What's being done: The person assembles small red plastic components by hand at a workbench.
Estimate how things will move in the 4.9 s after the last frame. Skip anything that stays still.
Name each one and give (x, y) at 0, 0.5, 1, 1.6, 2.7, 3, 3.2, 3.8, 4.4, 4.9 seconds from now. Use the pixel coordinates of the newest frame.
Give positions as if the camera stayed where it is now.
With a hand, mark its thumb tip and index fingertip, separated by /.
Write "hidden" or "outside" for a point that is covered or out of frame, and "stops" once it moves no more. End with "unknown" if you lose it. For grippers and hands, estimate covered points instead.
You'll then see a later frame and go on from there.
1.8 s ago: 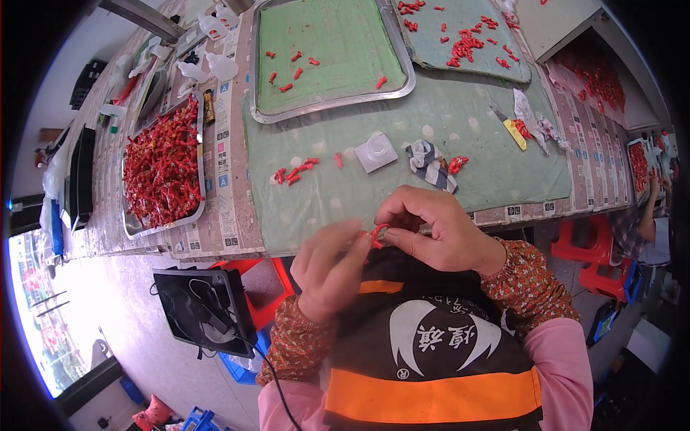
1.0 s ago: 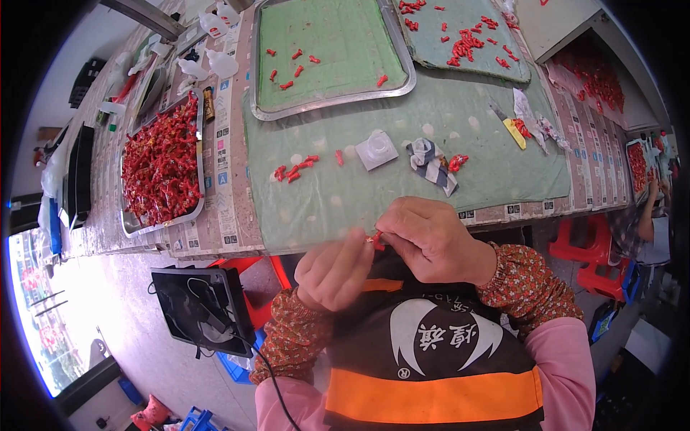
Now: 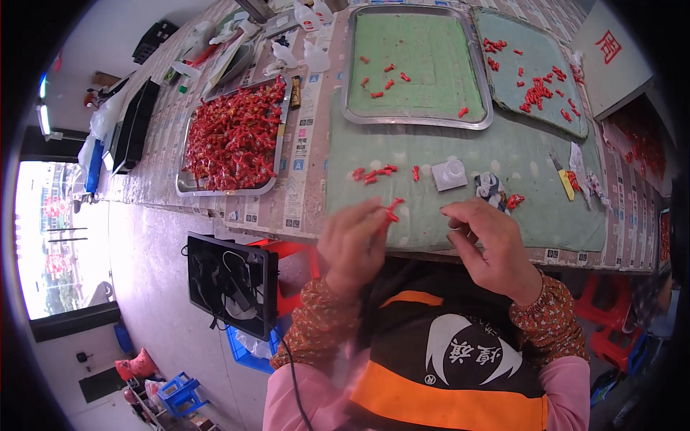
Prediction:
red and gold toy figure body: (514, 200) (514, 200) (514, 200) (515, 199) (430, 227) (430, 227) (429, 228) (436, 226) (433, 215) (436, 217)
small red plastic limb: hidden hidden hidden hidden hidden hidden hidden (496, 187) (469, 175) (460, 169)
thin metal pick tool: (457, 225) (484, 233) hidden hidden hidden hidden hidden hidden hidden hidden
left hand: (386, 217)/(381, 213) (252, 161)/(231, 151) (375, 208)/(379, 199) (437, 248)/(445, 237) (425, 231)/(431, 227) (425, 234)/(428, 227) (424, 235)/(428, 227) (431, 234)/(436, 221) (432, 222)/(436, 210) (436, 225)/(439, 214)
right hand: (455, 237)/(453, 218) (472, 227)/(468, 220) (566, 182)/(567, 173) (522, 210)/(526, 197) (525, 96)/(533, 102) (519, 102)/(529, 104) (524, 115)/(526, 112) (505, 187)/(500, 184) (477, 177)/(477, 173) (471, 168)/(471, 163)

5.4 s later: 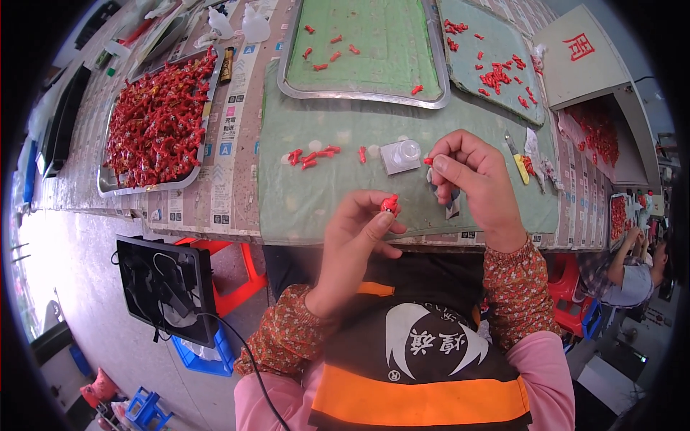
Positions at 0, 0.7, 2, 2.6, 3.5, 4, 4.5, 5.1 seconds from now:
red and gold toy figure body: (389, 205) (383, 215) (379, 240) (388, 249) (386, 247) (386, 247) (385, 247) (384, 223)
small red plastic limb: (428, 161) (413, 207) (394, 238) hidden hidden hidden hidden hidden
left hand: (389, 213)/(389, 199) (385, 224)/(376, 207) (378, 245)/(369, 237) (372, 253)/(382, 245) (372, 253)/(380, 245) (373, 252)/(380, 245) (373, 251)/(381, 244) (382, 233)/(375, 217)
right hand: (439, 158)/(437, 159) (426, 203)/(421, 205) (403, 240)/(403, 240) (399, 247)/(407, 247) unknown

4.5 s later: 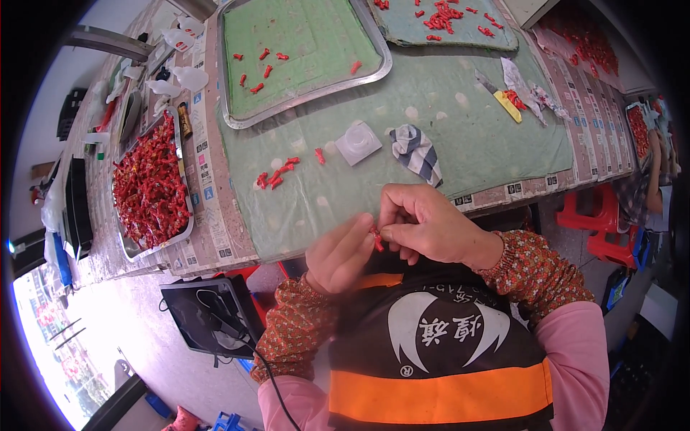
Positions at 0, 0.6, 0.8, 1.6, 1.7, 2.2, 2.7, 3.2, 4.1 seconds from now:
red and gold toy figure body: (376, 237) (363, 215) (363, 209) (366, 208) (366, 208) (370, 209) (304, 215) (284, 231) (340, 230)
left hand: (367, 243)/(368, 236) (365, 225)/(350, 212) (364, 224)/(350, 208) (361, 216)/(360, 211) (362, 216)/(361, 212) (363, 215)/(361, 212) (300, 224)/(299, 211) (277, 238)/(270, 226) (338, 231)/(337, 217)

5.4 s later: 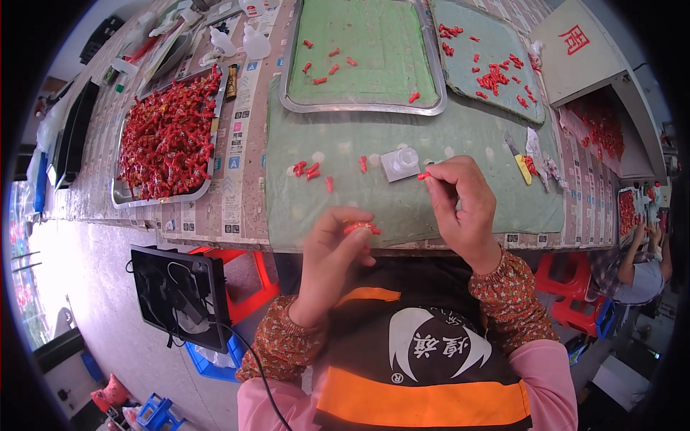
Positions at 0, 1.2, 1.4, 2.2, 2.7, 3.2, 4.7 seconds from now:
small red plastic limb: (424, 176) (422, 160) (423, 168) (418, 160) (415, 161) (422, 175) (388, 235)
right hand: (427, 182)/(432, 174) (428, 167)/(432, 161) (433, 165)/(436, 170) (427, 165)/(433, 160) (422, 167)/(427, 160) (433, 172)/(431, 179) (396, 234)/(400, 228)

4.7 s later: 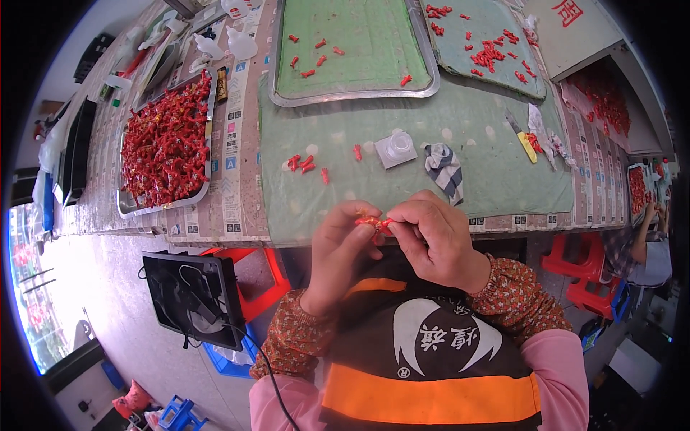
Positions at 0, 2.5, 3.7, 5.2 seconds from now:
red and gold toy figure body: (371, 222) (370, 220) (369, 218) (386, 225)
left hand: (370, 227)/(373, 210) (368, 223)/(374, 212) (372, 225)/(371, 206) (377, 235)/(384, 234)

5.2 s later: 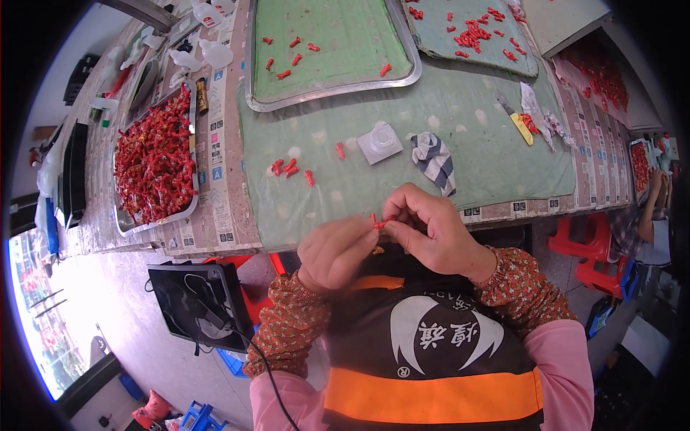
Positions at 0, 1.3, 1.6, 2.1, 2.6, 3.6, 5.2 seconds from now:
right hand: (390, 230)/(394, 221) (398, 240)/(402, 233) (397, 238)/(402, 231) stops

